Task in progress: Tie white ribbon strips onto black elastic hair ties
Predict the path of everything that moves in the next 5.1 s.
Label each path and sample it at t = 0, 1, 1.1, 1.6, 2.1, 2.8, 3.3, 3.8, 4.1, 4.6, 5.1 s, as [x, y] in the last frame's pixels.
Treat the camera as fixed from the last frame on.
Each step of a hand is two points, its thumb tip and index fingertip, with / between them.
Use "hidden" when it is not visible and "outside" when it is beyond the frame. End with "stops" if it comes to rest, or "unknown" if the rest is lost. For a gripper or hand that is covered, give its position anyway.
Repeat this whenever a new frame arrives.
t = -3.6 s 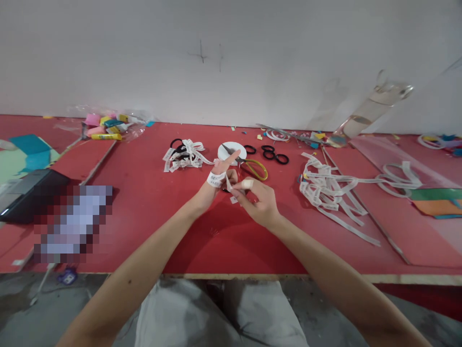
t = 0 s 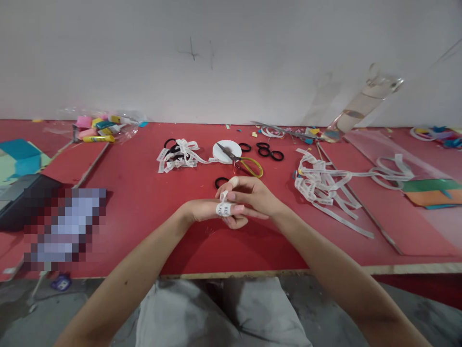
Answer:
white printed ribbon strip: [224, 208] [228, 203] [229, 205] [226, 193] [219, 184] [222, 184] [220, 183] [230, 202] [231, 206] [234, 206] [225, 194]
left hand: [248, 209]/[255, 237] [246, 190]/[281, 225] [248, 195]/[282, 225] [239, 174]/[270, 198] [233, 167]/[228, 189] [235, 171]/[228, 188] [233, 167]/[226, 188] [244, 184]/[269, 231] [247, 188]/[276, 234] [250, 190]/[283, 235] [240, 176]/[266, 201]
right hand: [226, 194]/[227, 196] [230, 179]/[232, 176] [231, 178]/[232, 176] [243, 167]/[244, 162] [225, 190]/[226, 185] [225, 188]/[231, 192] [226, 189]/[228, 191] [230, 183]/[217, 176] [226, 190]/[223, 189] [227, 183]/[228, 182] [243, 166]/[238, 172]

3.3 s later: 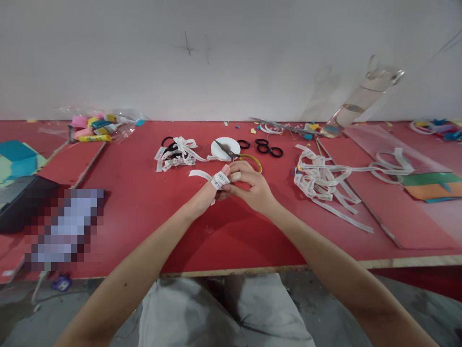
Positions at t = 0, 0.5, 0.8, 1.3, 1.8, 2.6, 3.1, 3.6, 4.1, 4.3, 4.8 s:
white printed ribbon strip: [219, 180] [228, 200] [230, 203] [233, 204] [224, 192] [215, 180] [214, 181] [213, 178] [209, 190] [235, 204] [236, 215]
left hand: [231, 164]/[225, 185] [243, 181]/[268, 227] [246, 185]/[276, 230] [249, 187]/[283, 231] [239, 173]/[265, 197] [223, 164]/[223, 187] [228, 166]/[227, 184] [229, 165]/[228, 180] unknown
right hand: [224, 187]/[227, 188] [229, 181]/[216, 173] [224, 188]/[222, 187] [225, 180]/[227, 179] [242, 163]/[237, 169] [222, 188]/[223, 181] [225, 189]/[225, 185] [224, 187]/[219, 185] [226, 192]/[219, 186] [229, 186]/[219, 186] [220, 195]/[216, 181]

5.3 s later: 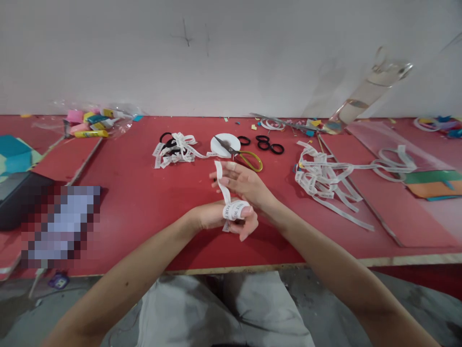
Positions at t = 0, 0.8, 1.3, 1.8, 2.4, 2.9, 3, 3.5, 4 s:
white printed ribbon strip: [232, 209] [217, 174] [217, 174] [217, 173] [209, 173] [210, 175] [209, 177] [193, 169] [189, 167]
left hand: [255, 206]/[240, 238] [230, 160]/[223, 179] [227, 157]/[220, 178] [230, 158]/[226, 177] [219, 153]/[229, 168] [217, 155]/[229, 170] [217, 155]/[231, 175] [186, 144]/[217, 162] [178, 143]/[209, 158]
right hand: [221, 179]/[217, 166] [225, 181]/[226, 182] [227, 181]/[225, 182] [224, 181]/[223, 174] [222, 186]/[218, 181] [219, 190]/[216, 188] [227, 189]/[222, 185] [217, 192]/[221, 186] [214, 192]/[223, 200]

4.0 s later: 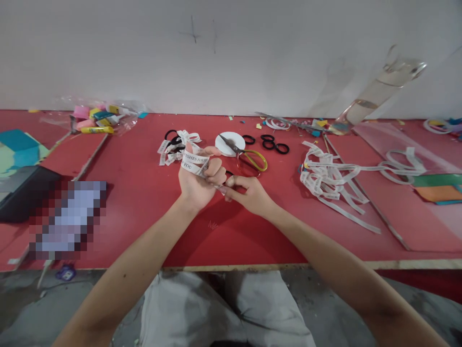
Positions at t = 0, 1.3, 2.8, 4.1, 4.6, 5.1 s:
white printed ribbon strip: [195, 164] [218, 171] [226, 199] [238, 213] [222, 177] [222, 173]
left hand: [185, 139]/[216, 155] [232, 160]/[233, 165] unknown
right hand: [219, 190]/[228, 198] [226, 186]/[229, 178] [228, 190]/[215, 184] [225, 187]/[223, 179] [255, 159]/[251, 158] [231, 180]/[231, 172]

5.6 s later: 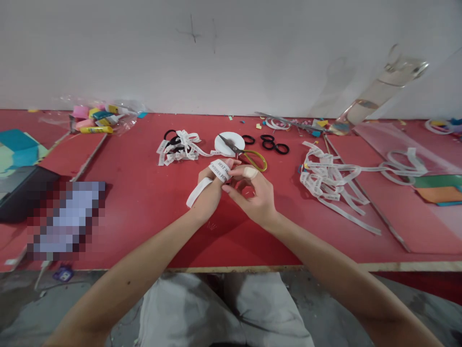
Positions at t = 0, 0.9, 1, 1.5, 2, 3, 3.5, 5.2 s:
white printed ribbon strip: [219, 171] [220, 176] [221, 174] [219, 188] [216, 168] [248, 219] [242, 211] [245, 213]
left hand: [232, 166]/[239, 170] [222, 178]/[226, 179] [222, 175]/[225, 173] [227, 175]/[228, 181] [227, 154]/[234, 168] [264, 216]/[258, 214] [260, 207]/[282, 239] [264, 208]/[291, 236]
right hand: [225, 187]/[228, 176] [229, 181]/[225, 176] [230, 180]/[225, 177] [231, 183]/[223, 180] [232, 180]/[224, 173] [223, 207]/[214, 203] [222, 188]/[221, 182] [254, 152]/[253, 142]

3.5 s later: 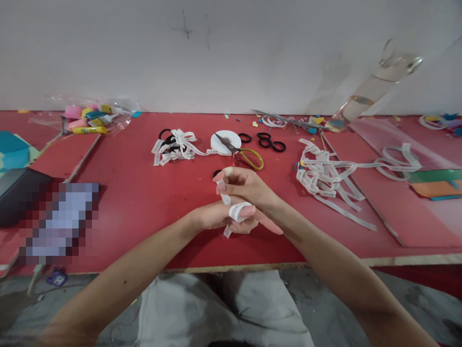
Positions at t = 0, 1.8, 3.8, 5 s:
white printed ribbon strip: [237, 210] [241, 212] [209, 170] [196, 161]
left hand: [255, 206]/[277, 237] [259, 207]/[287, 234] [211, 148]/[240, 153] [191, 145]/[216, 137]
right hand: [217, 187]/[216, 182] [249, 151]/[248, 140] [228, 182]/[222, 185] [230, 182]/[223, 179]

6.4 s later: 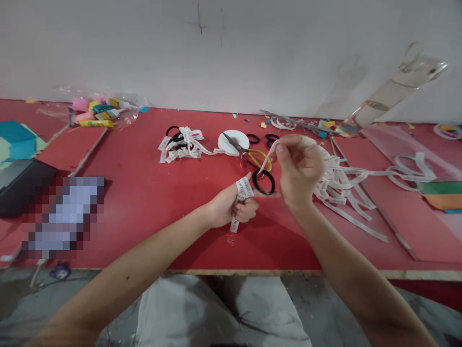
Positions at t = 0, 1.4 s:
white printed ribbon strip: [244, 189] [227, 176]
black elastic hair tie: [263, 182] [214, 165]
left hand: [252, 175]/[265, 205] [234, 156]/[257, 159]
right hand: [279, 145]/[281, 145] [236, 199]/[228, 203]

